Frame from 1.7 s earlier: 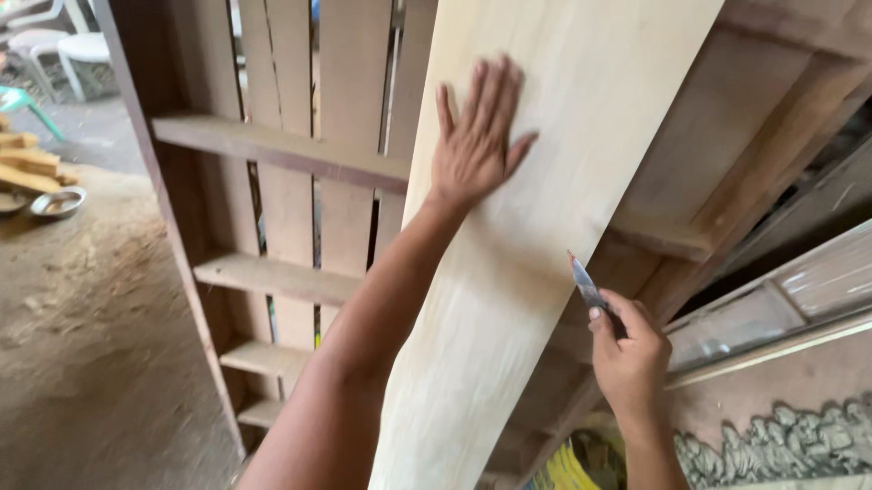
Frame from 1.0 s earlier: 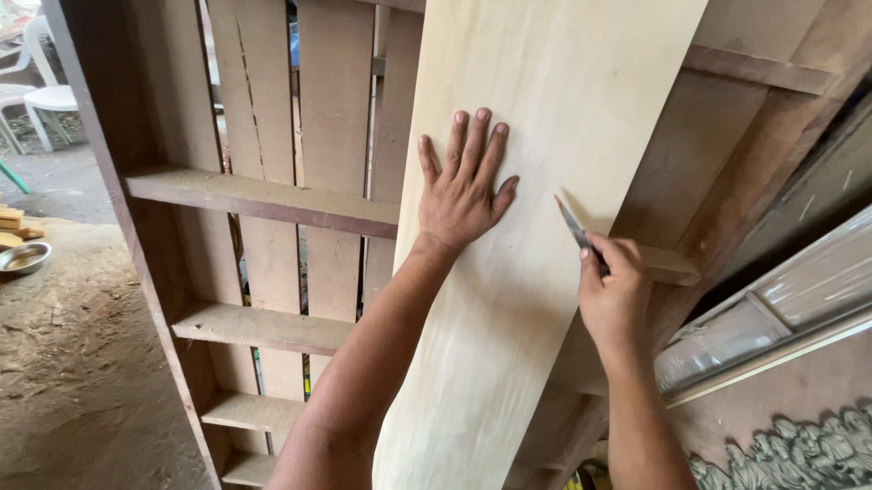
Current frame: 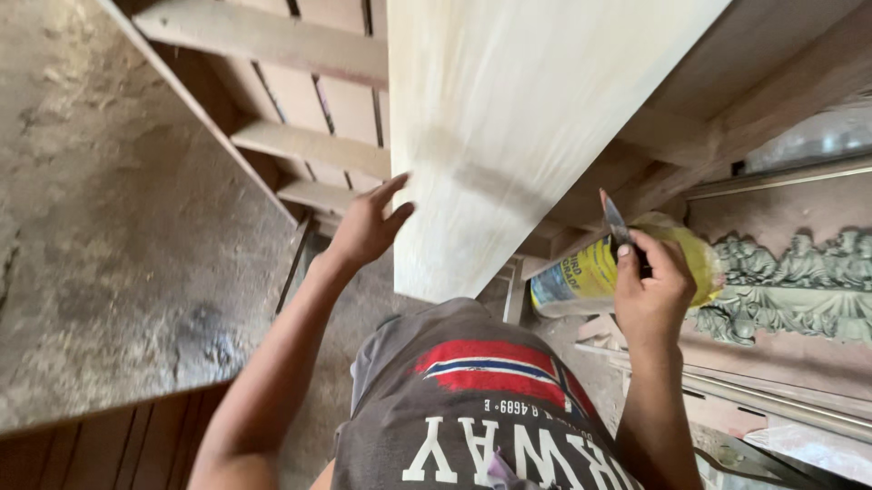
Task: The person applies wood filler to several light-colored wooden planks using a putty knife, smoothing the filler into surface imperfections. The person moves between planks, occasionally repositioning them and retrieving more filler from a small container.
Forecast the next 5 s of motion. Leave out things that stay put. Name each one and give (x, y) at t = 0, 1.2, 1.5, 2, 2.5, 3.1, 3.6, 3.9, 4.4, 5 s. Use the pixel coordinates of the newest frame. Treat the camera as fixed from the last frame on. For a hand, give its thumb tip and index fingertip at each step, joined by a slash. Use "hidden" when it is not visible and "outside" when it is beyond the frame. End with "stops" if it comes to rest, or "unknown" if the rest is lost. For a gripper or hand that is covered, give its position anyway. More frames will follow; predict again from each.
metal putty knife: (619, 229) (529, 438) (526, 463) (525, 432) (455, 395) (453, 382) (426, 354) (442, 336) (412, 356) (420, 351)
small can of wood filler: hidden (450, 366) (450, 366) (450, 366) (450, 366) (450, 366) (438, 364) (430, 363) (382, 368) (390, 373)
left hand: (414, 216)/(408, 180) (347, 445)/(348, 414) (353, 476)/(353, 448) outside (446, 457)/(438, 446) (478, 460)/(461, 436) (463, 363)/(454, 350) (437, 372)/(428, 346) (394, 365)/(375, 348) (400, 369)/(384, 352)
right hand: (626, 250)/(634, 237) (537, 451)/(538, 439) (534, 477)/(534, 465) (540, 449)/(536, 440) (467, 401)/(461, 394) (460, 387)/(454, 381) (436, 358)/(435, 355) (450, 341)/(449, 336) (413, 358)/(409, 355) (421, 355)/(422, 352)

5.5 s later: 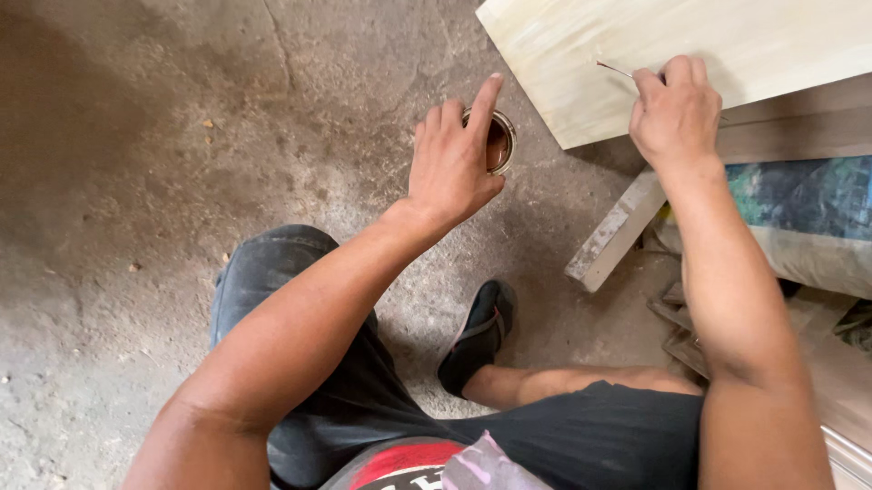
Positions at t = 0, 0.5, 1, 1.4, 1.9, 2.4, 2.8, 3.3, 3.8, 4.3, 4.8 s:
small can of wood filler: (488, 142) (489, 152) (481, 151) (476, 153) (475, 153) (475, 154) (471, 151) (471, 151) (469, 151) (466, 149) (460, 145)
left hand: (487, 173)/(490, 74) (484, 184)/(502, 88) (473, 172)/(496, 88) (472, 171)/(492, 90) (474, 166)/(492, 90) (474, 166)/(492, 91) (467, 168)/(488, 91) (465, 164)/(485, 89) (465, 161)/(483, 87) (460, 163)/(477, 86) (455, 163)/(464, 86)
right hand: (650, 100)/(639, 82) (645, 90)/(636, 71) (640, 97)/(633, 76) (637, 108)/(631, 80) (636, 102)/(627, 81) (641, 106)/(630, 74) (625, 91)/(620, 72) (628, 85)/(616, 66) (651, 102)/(638, 71) (637, 96)/(630, 72) (635, 104)/(622, 80)

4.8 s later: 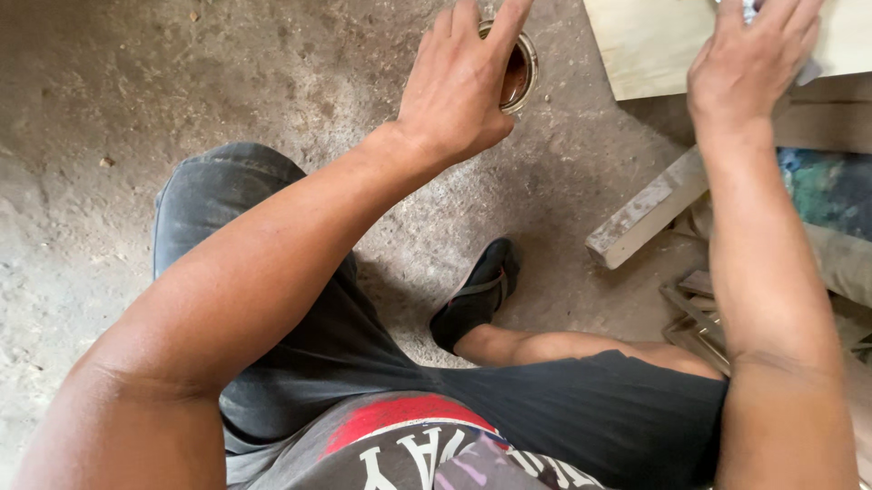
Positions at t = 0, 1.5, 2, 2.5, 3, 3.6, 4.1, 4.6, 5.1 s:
metal putty knife: (760, 24) (595, 59) (696, 62) (679, 71) (673, 76) (686, 64) (663, 69) (660, 70) (657, 81)
left hand: (490, 94)/outside (495, 73)/outside (488, 87)/outside (495, 90)/outside (489, 94)/outside (484, 91)/outside (483, 97)/(526, 1) (487, 97)/(536, 2) (483, 88)/outside
right hand: (724, 52)/(717, 17) (535, 58)/(551, 58) (695, 78)/(689, 61) (663, 85)/(659, 62) (656, 87)/(651, 65) (664, 74)/(661, 56) (644, 75)/(642, 59) (640, 80)/(639, 63) (635, 82)/(635, 69)

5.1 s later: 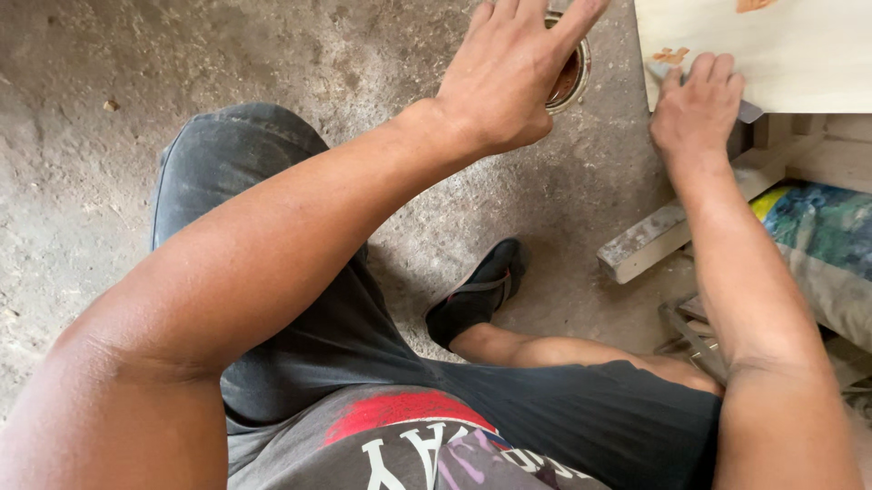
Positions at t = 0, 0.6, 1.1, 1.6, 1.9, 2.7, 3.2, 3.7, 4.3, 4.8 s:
metal putty knife: (702, 93) (705, 78) (705, 92) (661, 102) (674, 102) (610, 109) hidden hidden outside hidden
small can of wood filler: (553, 64) (553, 60) (548, 56) (570, 79) (569, 81) (550, 72) (534, 79) (623, 158) outside hidden
left hand: (530, 73)/outside (535, 72)/outside (525, 73)/outside (538, 116)/(605, 1) (531, 116)/(597, 11) (516, 101)/(540, 5) outside (639, 316)/(662, 244) unknown
right hand: (679, 90)/(680, 77) (678, 90)/(684, 77) (669, 94)/(683, 88) (674, 103)/(674, 100) (680, 114)/(681, 112) (622, 132)/(614, 98) (492, 99)/(546, 23) (565, 174)/(638, 139) outside unknown

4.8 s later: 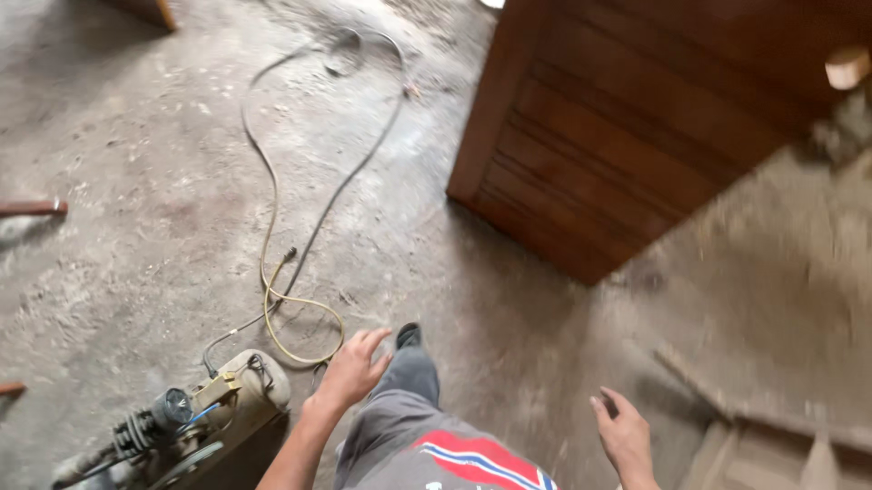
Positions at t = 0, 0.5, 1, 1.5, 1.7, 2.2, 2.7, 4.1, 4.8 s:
left hand: (389, 356)/(388, 330) (260, 236)/(253, 242) (241, 152)/(230, 140) (142, 34)/(140, 33) outside outside outside outside outside
right hand: (591, 401)/(602, 390) (404, 219)/(409, 204) (322, 86)/(325, 78) outside outside outside outside outside outside

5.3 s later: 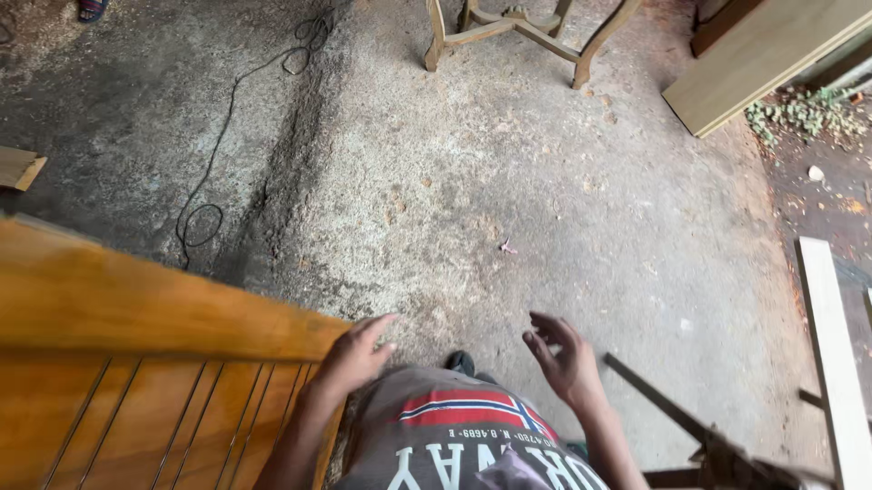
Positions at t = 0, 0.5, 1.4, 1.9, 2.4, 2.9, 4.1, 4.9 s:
left hand: (394, 343)/(394, 312) (443, 155)/(436, 140) outside outside outside outside outside outside
right hand: (525, 336)/(531, 313) (561, 102)/(564, 91) outside outside outside outside outside outside

